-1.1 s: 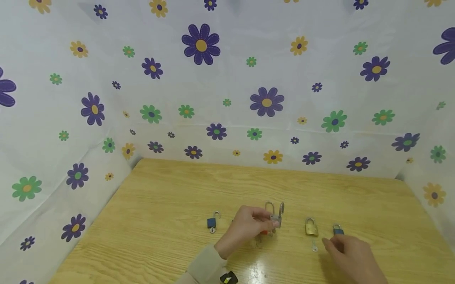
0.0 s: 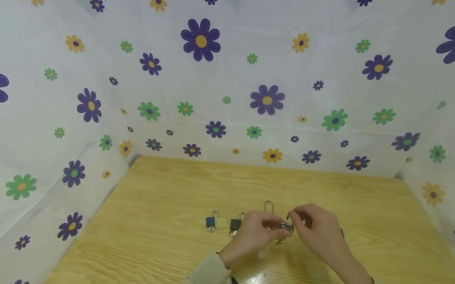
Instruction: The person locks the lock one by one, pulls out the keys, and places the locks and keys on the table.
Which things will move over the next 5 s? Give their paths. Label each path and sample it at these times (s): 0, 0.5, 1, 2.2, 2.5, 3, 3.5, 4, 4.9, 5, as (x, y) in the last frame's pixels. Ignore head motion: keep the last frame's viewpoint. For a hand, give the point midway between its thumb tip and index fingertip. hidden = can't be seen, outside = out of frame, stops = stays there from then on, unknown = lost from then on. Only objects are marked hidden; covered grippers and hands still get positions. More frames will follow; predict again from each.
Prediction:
silver padlock: (287, 226) (287, 226) (287, 226) (289, 230) (284, 222) (277, 217) (276, 218) (276, 219) (281, 218) (284, 218)
bunch of silver keys: (280, 240) (283, 240) (284, 241) (286, 244) (284, 245) (283, 267) (285, 251) stops
left hand: (278, 225) (279, 224) (279, 222) (278, 224) (275, 217) (268, 212) (266, 213) (267, 215) (272, 215) (274, 215)
right hand: (280, 210) (278, 213) (279, 213) (274, 234) (272, 236) (273, 251) (277, 239) (279, 239) (291, 235) (296, 235)

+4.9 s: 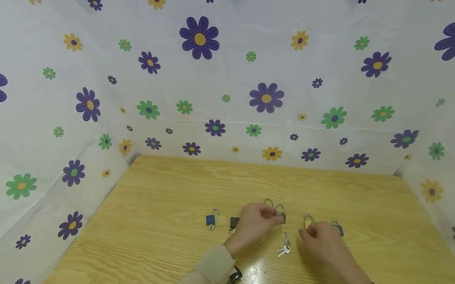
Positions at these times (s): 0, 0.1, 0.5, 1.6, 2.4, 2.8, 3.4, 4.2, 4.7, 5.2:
red padlock: (269, 203) (269, 203) (269, 203) (269, 203) (264, 220) (264, 221) (263, 218) (267, 214) (269, 220) (269, 220)
silver square-headed key: (259, 241) (259, 241) (259, 241) (259, 241) (262, 240) (259, 236) (258, 234) (265, 226) (265, 232) (265, 232)
left hand: (271, 213) (274, 213) (274, 218) (259, 212) (256, 217) (255, 220) (253, 212) (260, 210) (260, 215) (260, 215)
right hand: (291, 233) (296, 232) (303, 234) (303, 240) (301, 241) (303, 242) (301, 240) (274, 202) (267, 196) (263, 197)

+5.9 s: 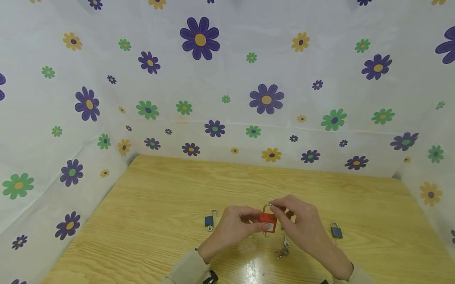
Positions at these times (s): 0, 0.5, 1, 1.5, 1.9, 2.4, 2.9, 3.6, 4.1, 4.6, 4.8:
red padlock: (268, 222) (268, 224) (265, 216) (266, 217) (265, 217) (263, 216) (262, 213) (252, 202) (250, 204) stops
silver square-headed key: (265, 234) (266, 237) (267, 232) (268, 233) (267, 233) (264, 233) (265, 230) (261, 238) (263, 250) (259, 245) (259, 244)
left hand: (259, 216) (259, 217) (255, 210) (256, 211) (255, 210) (253, 207) (253, 205) (242, 196) (240, 198) stops
right hand: (261, 204) (261, 205) (265, 219) (258, 226) (256, 229) (255, 230) (257, 228) (254, 236) (259, 248) (258, 240) (257, 239)

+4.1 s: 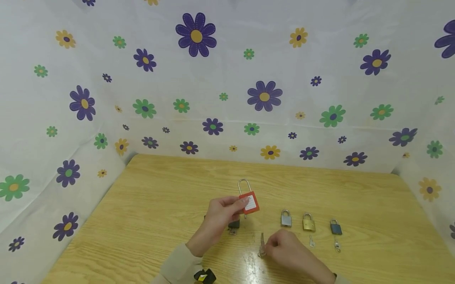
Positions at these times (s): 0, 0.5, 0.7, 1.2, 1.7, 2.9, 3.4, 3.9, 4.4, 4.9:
red padlock: (249, 203) (249, 204) (249, 204) (252, 208) (261, 212) (262, 216) stops
black padlock: (234, 224) (234, 224) (234, 224) (234, 224) hidden hidden (234, 220) (235, 220) (232, 220) (232, 215)
left hand: (239, 196) (239, 197) (240, 198) (242, 200) (252, 203) (245, 204) (227, 218) (229, 220) (225, 222) (225, 216)
right hand: (259, 246) (257, 238) (257, 237) (257, 235) (283, 224) (291, 228) (290, 230) (289, 231) (289, 232) (284, 226)

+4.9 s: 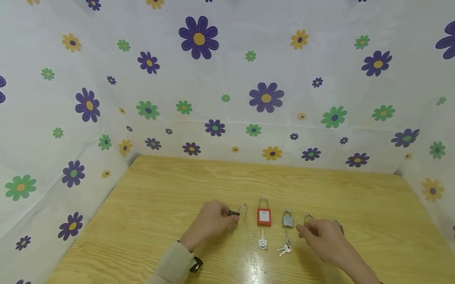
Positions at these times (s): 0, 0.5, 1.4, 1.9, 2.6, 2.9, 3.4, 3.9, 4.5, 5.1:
black padlock: (234, 215) (248, 221) (265, 240) (265, 239) (264, 238) (264, 239) (263, 237) (255, 222) stops
small round-headed key with ring: (231, 230) (246, 234) (260, 253) (259, 253) (258, 251) (259, 251) (260, 250) (257, 235) (256, 235) (253, 236)
left hand: (228, 217) (242, 219) (257, 236) (258, 235) (255, 232) (256, 232) (255, 232) (248, 218) stops
right hand: (286, 226) (267, 219) (261, 227) (259, 222) (256, 228) (257, 231) (255, 229) (253, 227) (245, 230) (245, 231)

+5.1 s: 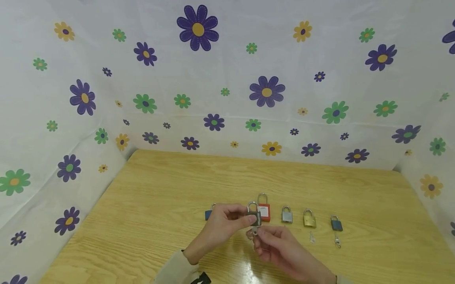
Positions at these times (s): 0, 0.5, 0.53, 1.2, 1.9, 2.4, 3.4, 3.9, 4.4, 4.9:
black padlock: (254, 218) (256, 216) (255, 215) (236, 204) (223, 205) (222, 207) (227, 209) (235, 209) (238, 210) (240, 212)
small round-headed key with ring: (252, 233) (257, 234) (257, 234) (251, 239) (241, 237) (238, 232) stops
left hand: (247, 213) (248, 210) (247, 208) (230, 200) (218, 202) (217, 203) (223, 205) (230, 206) (231, 208) (233, 208)
right hand: (244, 228) (248, 231) (247, 231) (243, 235) (239, 236) (237, 231) (265, 225) (295, 227) (296, 229) (298, 230)

